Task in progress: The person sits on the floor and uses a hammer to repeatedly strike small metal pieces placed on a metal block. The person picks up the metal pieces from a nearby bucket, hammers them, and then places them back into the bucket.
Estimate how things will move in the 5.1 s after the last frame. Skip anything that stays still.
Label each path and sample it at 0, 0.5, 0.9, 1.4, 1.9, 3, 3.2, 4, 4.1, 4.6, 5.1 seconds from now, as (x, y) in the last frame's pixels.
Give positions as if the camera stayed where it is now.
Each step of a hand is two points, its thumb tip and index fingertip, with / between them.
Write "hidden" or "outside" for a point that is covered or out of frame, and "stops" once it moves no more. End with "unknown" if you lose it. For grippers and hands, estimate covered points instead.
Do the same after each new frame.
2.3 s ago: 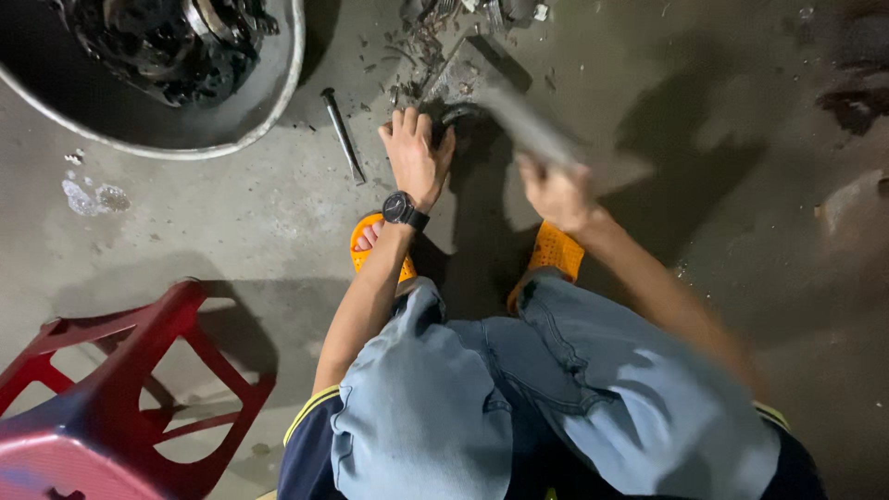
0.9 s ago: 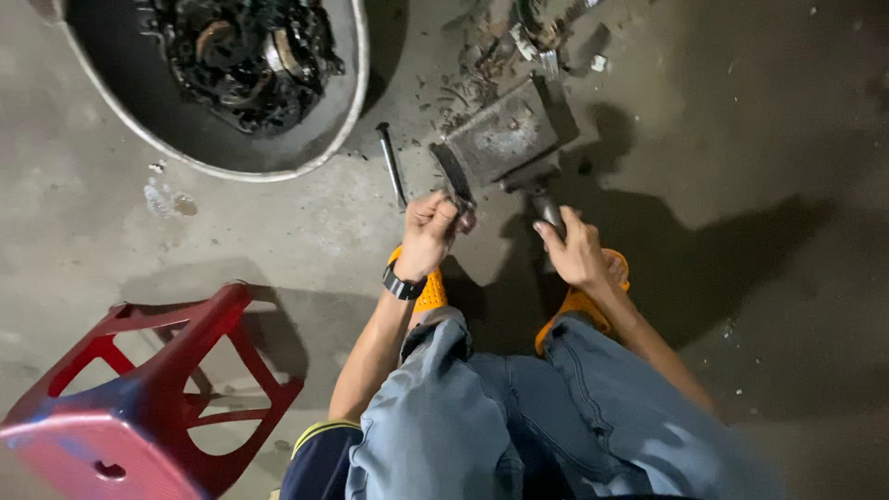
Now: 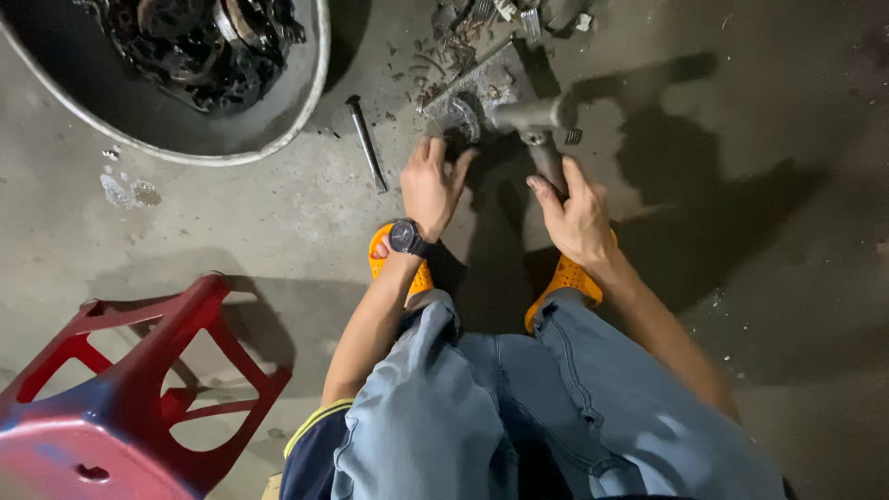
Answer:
steel hammer: (532, 122) (517, 105) (513, 121) (654, 159) (723, 126) (707, 91) (678, 33) (502, 28) (496, 25) (476, 34) (471, 42)
steel chisel: (367, 144) (367, 144) (367, 144) (367, 144) (357, 125) (392, 124) (401, 119) (413, 125) (416, 124) (411, 124) (431, 133)
curved metal clutch shoe: (463, 122) (461, 124) (450, 113) (481, 113) (490, 109) (490, 109) (490, 109) hidden hidden hidden hidden
left hand: (475, 153)/(445, 157) (462, 149)/(454, 146) (467, 147)/(452, 145) (474, 134)/(453, 116) (380, 142)/(352, 151) (396, 123)/(405, 128) (405, 114)/(413, 113) (422, 119)/(425, 109) (422, 117)/(426, 107) (413, 116)/(422, 114) (422, 134)/(436, 115)
right hand: (534, 181)/(553, 179) (516, 160)/(533, 158) (507, 175)/(529, 163) (646, 206)/(650, 211) (721, 178)/(742, 169) (694, 125)/(722, 119) (686, 64)/(713, 58) (517, 58)/(499, 6) (508, 58)/(491, 1) (489, 61)/(470, 9) (480, 70)/(492, 45)

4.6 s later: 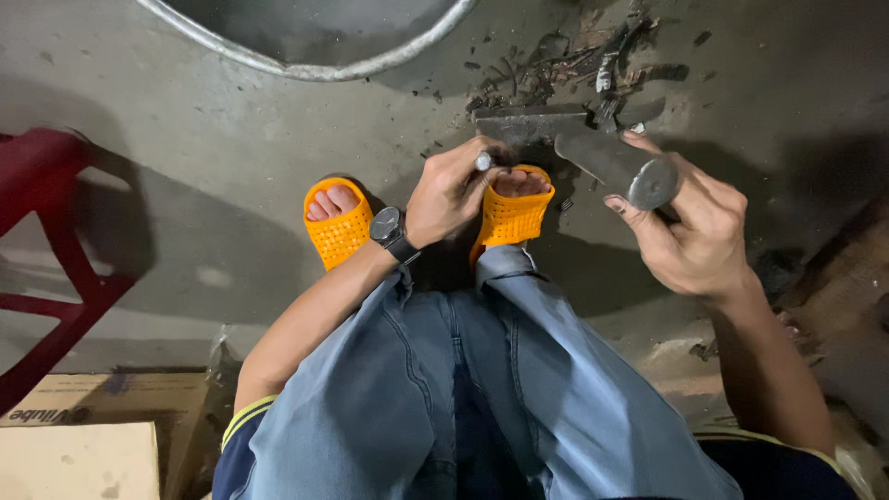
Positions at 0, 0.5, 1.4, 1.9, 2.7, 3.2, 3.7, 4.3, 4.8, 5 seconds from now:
steel hammer: (620, 168) (610, 170) (575, 99) (597, 99) (608, 138) (609, 145) (589, 169) (623, 92) (684, 139) (684, 142)
steel chisel: (483, 162) (490, 175) (483, 128) (497, 138) (506, 143) (512, 151) hidden hidden (519, 123) (516, 130)
left hand: (496, 164)/(502, 164) (482, 172)/(509, 168) (493, 139)/(490, 145) (505, 148)/(494, 160) (513, 150)/(506, 158) (507, 154)/(521, 157) (508, 147)/(517, 155) (537, 129)/(535, 141) (522, 137)/(507, 145) (530, 146)/(521, 150)
right hand: (614, 197)/(631, 146) (603, 200)/(626, 189) (585, 151)/(583, 99) (596, 143)/(603, 85) (607, 188)/(616, 170) (618, 196)/(619, 176) (635, 184)/(602, 177) (622, 139)/(633, 141) (679, 186)/(683, 167) (674, 188)/(690, 200)

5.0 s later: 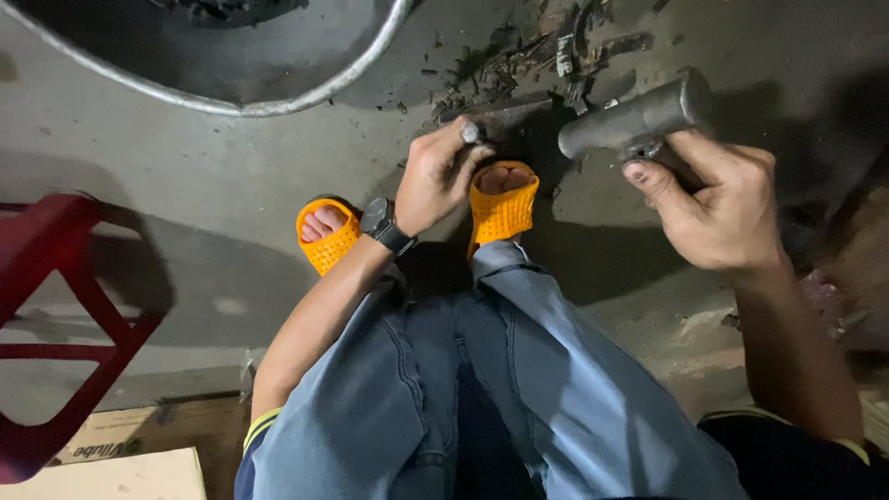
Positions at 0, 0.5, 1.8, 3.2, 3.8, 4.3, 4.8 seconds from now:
steel hammer: (636, 121) (604, 144) (624, 85) (606, 96) (716, 63) (703, 99) (605, 119)
steel chisel: (471, 135) (493, 151) (486, 92) (529, 122) (524, 97) (547, 116) (556, 111)
left hand: (487, 148)/(482, 152) (484, 154)/(488, 162) (496, 126)/(502, 117) (496, 149)/(529, 129) (520, 130)/(529, 117) (495, 141)/(541, 126) (523, 134)/(548, 130)
right hand: (633, 168)/(653, 177) (609, 194)/(611, 146) (625, 126)/(628, 132) (620, 139)/(616, 113) (695, 106)/(683, 124) (694, 143)/(695, 145) (617, 156)/(621, 140)

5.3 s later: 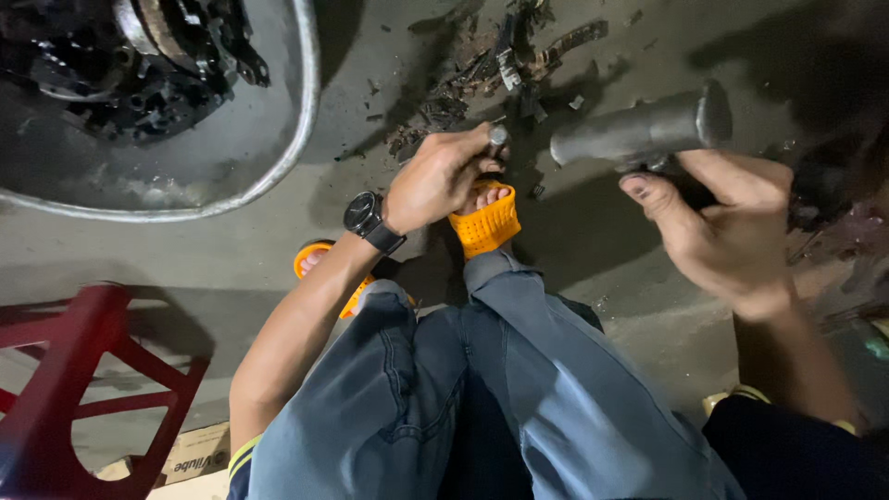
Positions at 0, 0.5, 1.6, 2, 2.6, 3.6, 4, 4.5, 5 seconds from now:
steel hammer: (643, 132) (650, 131) (429, 206) (537, 315) (561, 274) (611, 209) (626, 204) (624, 181) (605, 186)
steel chisel: (496, 137) (532, 139) (337, 163) (337, 172) stops
curved metal clutch shoe: hidden hidden hidden hidden hidden hidden outside (366, 110) outside
left hand: (473, 157)/(503, 154) (504, 144)/(509, 159) (348, 203)/(323, 194) (433, 195)/(434, 189) (340, 278)/(328, 256) unknown
right hand: (625, 175)/(635, 180) (633, 200)/(643, 170) (422, 243)/(427, 238) (513, 337)/(513, 333) (543, 293)/(554, 282) (598, 227)/(596, 233) (608, 225)/(605, 228) (613, 214)/(624, 191) (603, 217)/(615, 189)

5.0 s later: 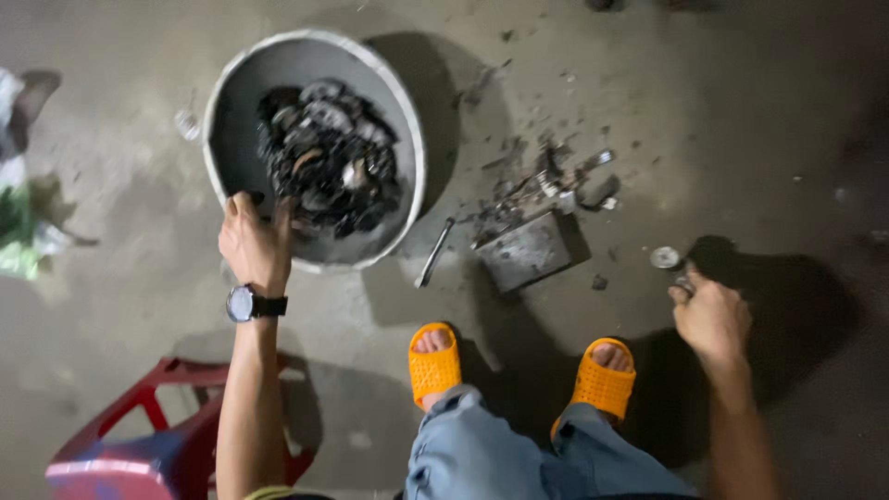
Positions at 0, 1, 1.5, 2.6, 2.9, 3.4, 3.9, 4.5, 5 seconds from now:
steel hammer: (672, 267) (706, 264) (702, 264) (577, 261) (610, 310) (548, 276) (555, 267) (568, 245) (587, 272)
curved metal clutch shoe: (258, 206) (287, 199) stops
curved metal clutch shoe: hidden outside (519, 170) (525, 247) (526, 245) (517, 249) (511, 252) (519, 250) (521, 253)
left hand: (293, 197)/(262, 205) outside (511, 197)/(513, 190) (530, 277)/(518, 262) (529, 274)/(518, 260) (524, 275)/(515, 263) (521, 273)/(511, 261) (518, 278)/(510, 266) (518, 280)/(512, 266)
right hand: (678, 293)/(685, 271) (702, 287)/(712, 282) (705, 277)/(717, 269) (581, 300)/(590, 302) (566, 306)/(583, 303) (568, 303)/(574, 297) (552, 293)/(570, 289) (560, 283)/(577, 288) (566, 293)/(580, 286)

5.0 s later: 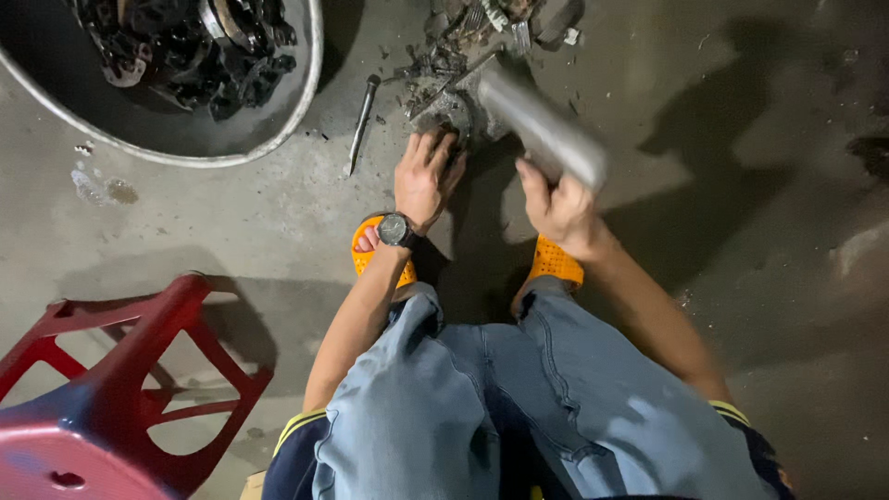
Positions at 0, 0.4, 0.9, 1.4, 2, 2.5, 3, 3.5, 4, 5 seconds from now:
steel hammer: (545, 128) (575, 148) (578, 178) (496, 134) (511, 166) (561, 96) (516, 140) (514, 157) (540, 132) (578, 105)
curved metal clutch shoe: (464, 115) (464, 113) (462, 112) (457, 118) (424, 150) (465, 131) (456, 130) (456, 133) (456, 142) (366, 211)
left hand: (463, 151)/(455, 134) (462, 152)/(454, 135) (461, 155)/(453, 138) (461, 154)/(451, 139) (430, 155)/(428, 159) (449, 152)/(434, 169) (460, 146)/(444, 144) (460, 149)/(448, 145) (447, 159)/(441, 154) (369, 212)/(362, 217)
right hand: (521, 157)/(537, 146) (521, 150)/(536, 155) (523, 162)/(543, 161) (504, 164)/(518, 178) (513, 205)/(531, 209) (550, 152)/(562, 166) (527, 179)/(534, 160) (530, 191)/(540, 172) (538, 179)/(546, 168) (569, 146)/(577, 138)

